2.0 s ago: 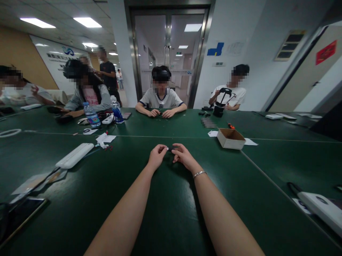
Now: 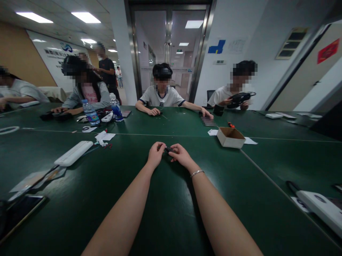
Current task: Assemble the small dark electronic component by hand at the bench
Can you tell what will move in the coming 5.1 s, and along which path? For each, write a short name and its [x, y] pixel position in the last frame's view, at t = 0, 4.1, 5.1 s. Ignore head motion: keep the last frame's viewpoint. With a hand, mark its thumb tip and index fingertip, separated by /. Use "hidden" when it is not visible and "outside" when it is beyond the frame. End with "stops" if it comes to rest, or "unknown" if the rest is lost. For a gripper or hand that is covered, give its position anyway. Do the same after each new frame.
small dark electronic component: [168, 150] [180, 149] [180, 149]
right hand: [168, 154]/[171, 149] [176, 148]/[174, 149] [176, 149]/[174, 149]

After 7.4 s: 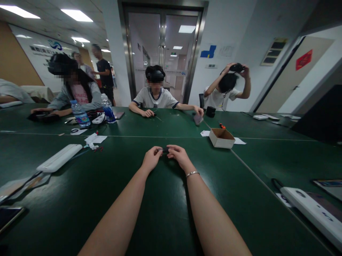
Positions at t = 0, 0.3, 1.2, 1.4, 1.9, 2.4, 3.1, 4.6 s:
left hand: [162, 151]/[163, 149] [162, 151]/[163, 150] [160, 146]/[159, 157] [160, 146]/[159, 159] [163, 149]/[162, 155] [162, 149]/[163, 149] [161, 149]/[163, 150] [158, 147]/[161, 147]

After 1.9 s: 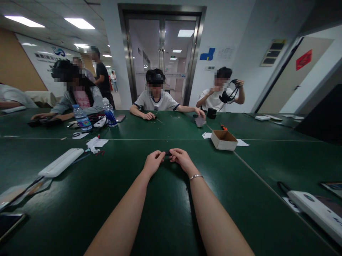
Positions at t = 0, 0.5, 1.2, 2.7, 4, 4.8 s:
left hand: [165, 153]/[164, 158] [164, 152]/[164, 152] stops

